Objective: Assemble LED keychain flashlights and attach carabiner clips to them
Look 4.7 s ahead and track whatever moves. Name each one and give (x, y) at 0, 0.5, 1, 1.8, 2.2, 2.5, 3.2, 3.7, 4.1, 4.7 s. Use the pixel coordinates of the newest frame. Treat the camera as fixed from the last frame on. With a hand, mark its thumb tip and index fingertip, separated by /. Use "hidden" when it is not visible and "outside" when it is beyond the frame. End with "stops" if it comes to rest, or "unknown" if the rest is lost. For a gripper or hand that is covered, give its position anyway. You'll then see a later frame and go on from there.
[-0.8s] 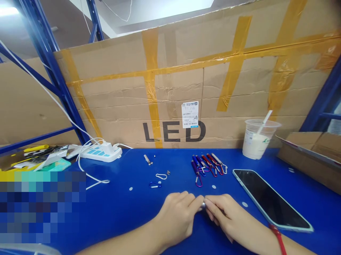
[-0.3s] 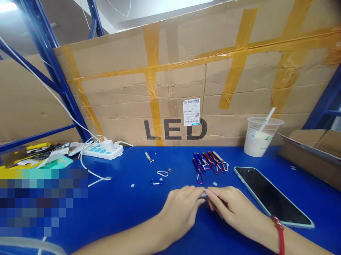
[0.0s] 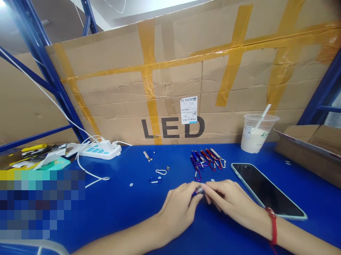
blue LED keychain flashlight with silver end: (199, 191) (192, 187) (161, 154) (174, 176) (180, 185) (178, 183) (181, 189) (182, 188) (192, 201) (187, 187)
blue carabiner clip: (155, 181) (155, 181) (164, 182) (180, 184) (189, 194) (189, 191) (194, 199) (195, 196) (198, 178) (197, 179)
left hand: (199, 194)/(204, 197) (198, 188)/(200, 185) (173, 158)/(166, 157) (179, 187)/(175, 181) (193, 198)/(185, 191) (187, 185)/(181, 188) (190, 190)/(182, 197) (192, 190)/(184, 195) (190, 186)/(190, 189) (192, 188)/(196, 187)
right hand: (200, 186)/(211, 204) (204, 175)/(209, 189) (206, 173)/(208, 185) (197, 189)/(192, 183) (194, 198)/(187, 192) (194, 193)/(188, 185) (194, 203)/(195, 204) (195, 196)/(198, 205) (202, 182)/(198, 183) (202, 185)/(196, 181)

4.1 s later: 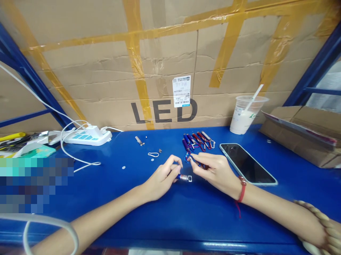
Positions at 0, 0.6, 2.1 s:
blue LED keychain flashlight with silver end: (182, 178) (177, 166) (173, 163)

